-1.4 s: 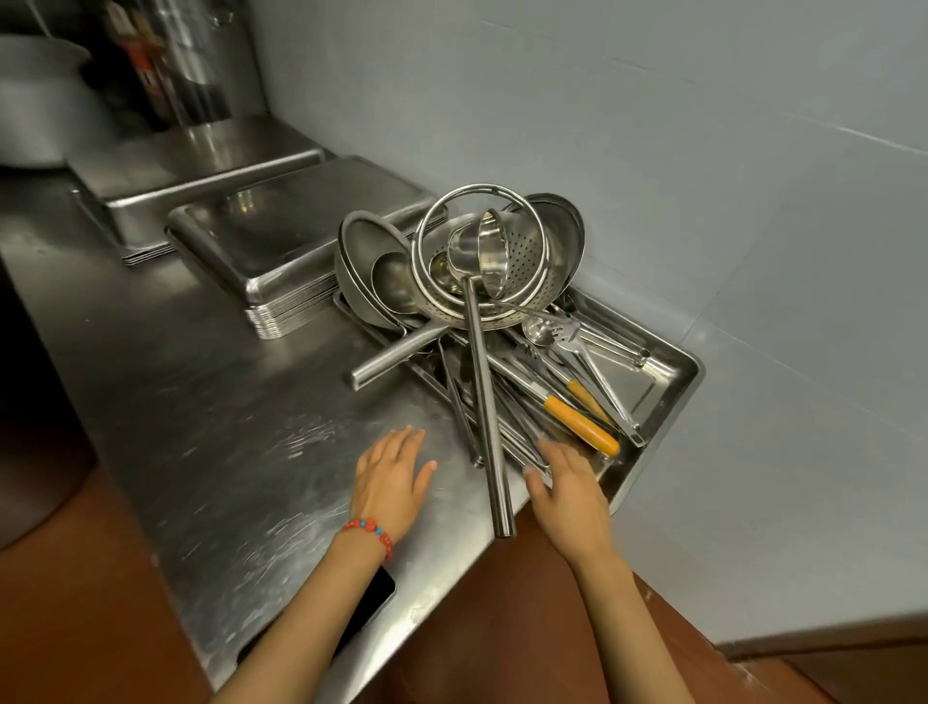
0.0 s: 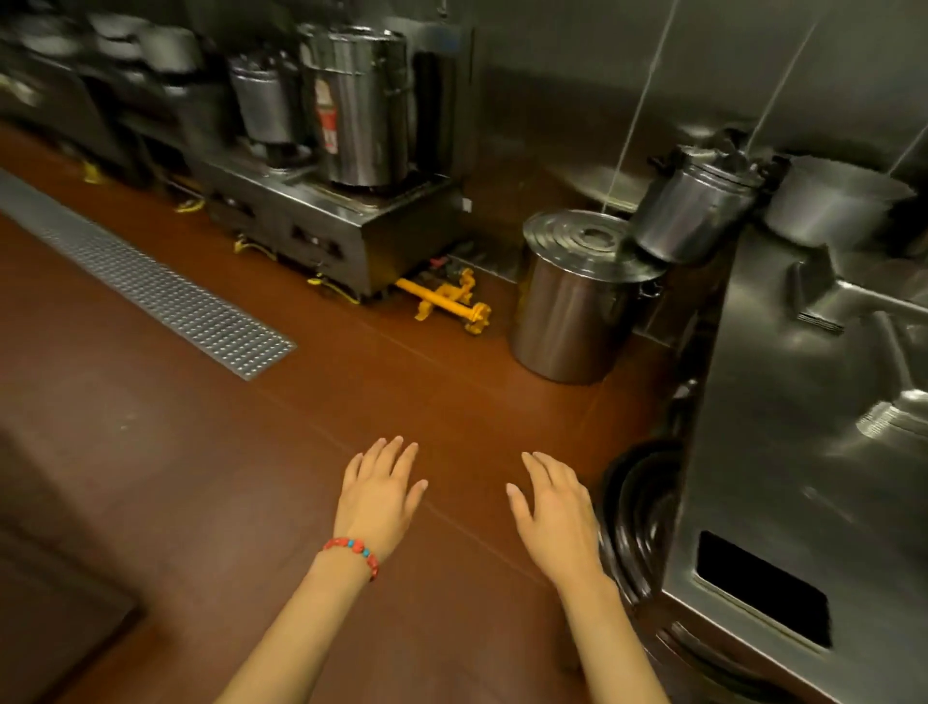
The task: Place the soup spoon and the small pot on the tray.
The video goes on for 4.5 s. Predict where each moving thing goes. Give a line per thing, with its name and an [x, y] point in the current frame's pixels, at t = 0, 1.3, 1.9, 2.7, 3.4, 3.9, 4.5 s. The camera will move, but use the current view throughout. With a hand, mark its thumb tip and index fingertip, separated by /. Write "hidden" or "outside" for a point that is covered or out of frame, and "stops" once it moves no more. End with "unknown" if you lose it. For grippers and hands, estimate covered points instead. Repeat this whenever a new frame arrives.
left hand: [422, 472]/[413, 434] outside outside outside outside outside outside
right hand: [511, 479]/[524, 444] outside outside outside outside outside outside

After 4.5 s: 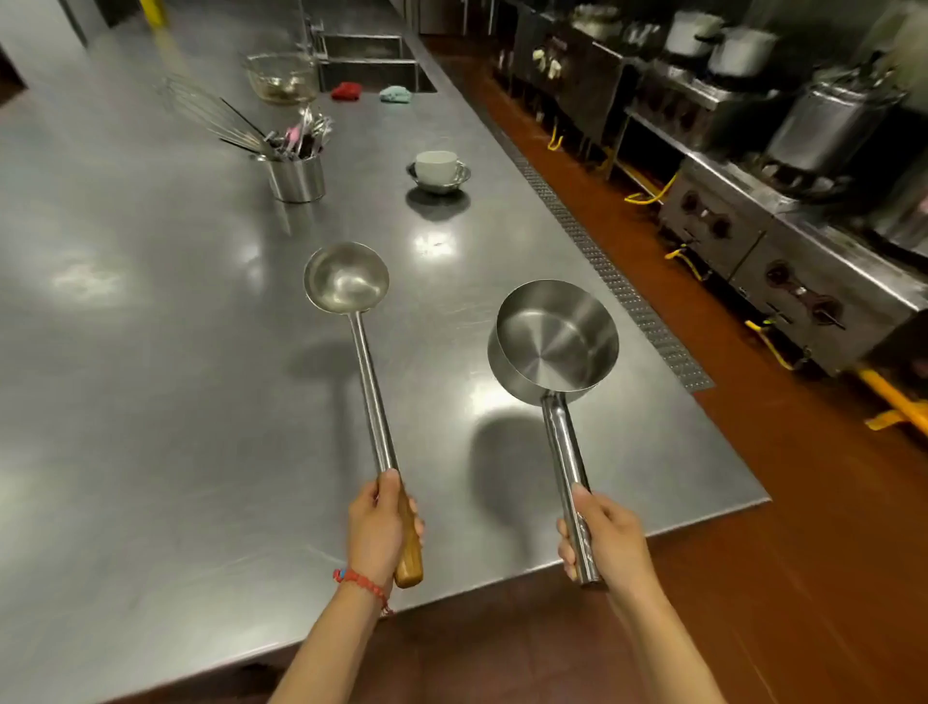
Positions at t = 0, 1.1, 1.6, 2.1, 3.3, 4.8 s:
ladle with wooden handle: [373, 402] outside hidden hidden hidden hidden
left hand: [395, 468]/[408, 492] outside unknown

